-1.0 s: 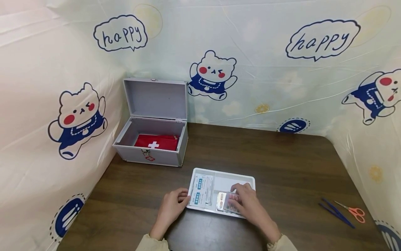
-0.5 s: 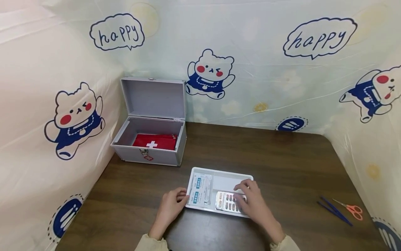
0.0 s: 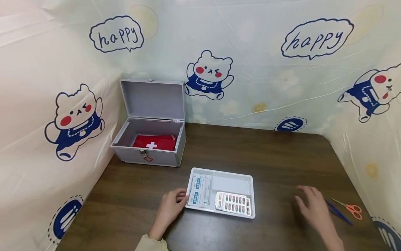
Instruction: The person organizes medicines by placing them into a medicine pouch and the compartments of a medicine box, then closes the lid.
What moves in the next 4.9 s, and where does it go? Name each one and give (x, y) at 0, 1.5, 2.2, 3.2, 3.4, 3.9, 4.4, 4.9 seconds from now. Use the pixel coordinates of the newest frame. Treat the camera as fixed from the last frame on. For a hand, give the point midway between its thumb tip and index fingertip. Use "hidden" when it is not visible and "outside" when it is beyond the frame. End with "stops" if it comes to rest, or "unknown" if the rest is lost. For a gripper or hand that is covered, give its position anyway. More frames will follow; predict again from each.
blue plastic tweezers: (338, 213) (290, 190) (258, 187) (240, 183) (236, 181) (231, 182) (229, 186) (231, 188)
right hand: (291, 194) (284, 193) (252, 190) (232, 183) (228, 182) (225, 183) (227, 185) (283, 184)

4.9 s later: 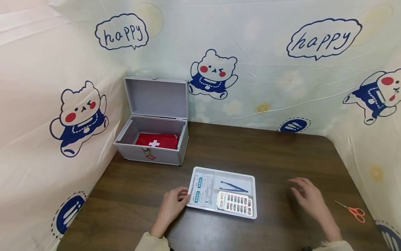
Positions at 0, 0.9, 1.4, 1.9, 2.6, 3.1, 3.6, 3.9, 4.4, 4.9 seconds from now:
small orange-handled scissors: (353, 211) (342, 214) (337, 212) (332, 211) (314, 201) (300, 197) (283, 190) (273, 188) (260, 185) (246, 182)
right hand: (286, 185) (340, 216) unknown

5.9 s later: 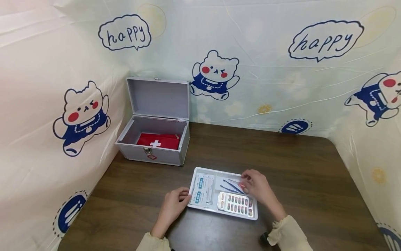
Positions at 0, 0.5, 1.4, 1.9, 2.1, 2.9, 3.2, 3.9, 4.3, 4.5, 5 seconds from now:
small orange-handled scissors: (241, 185) (249, 159) stops
white compartment tray: (223, 192) (223, 192) (223, 194) (242, 190) (260, 185) (259, 171) (247, 169) (235, 167) (231, 168) stops
silver medicine box with hinged lid: (155, 137) (155, 137) (156, 138) (167, 143) (181, 150) (229, 168) stops
right hand: (236, 181) (251, 189) (248, 200) (265, 202) (285, 200) (286, 183) (274, 177) (261, 171) (258, 170) (256, 169) (258, 166)

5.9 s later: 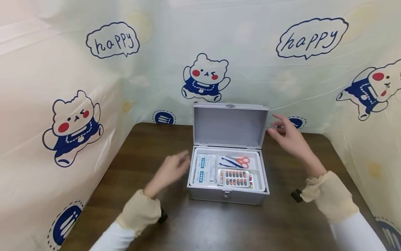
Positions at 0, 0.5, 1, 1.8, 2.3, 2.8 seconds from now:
left hand: (184, 154) (192, 108) (191, 129) (191, 177) stops
right hand: (265, 122) (259, 103) (265, 130) (254, 184) (226, 183) (221, 186)

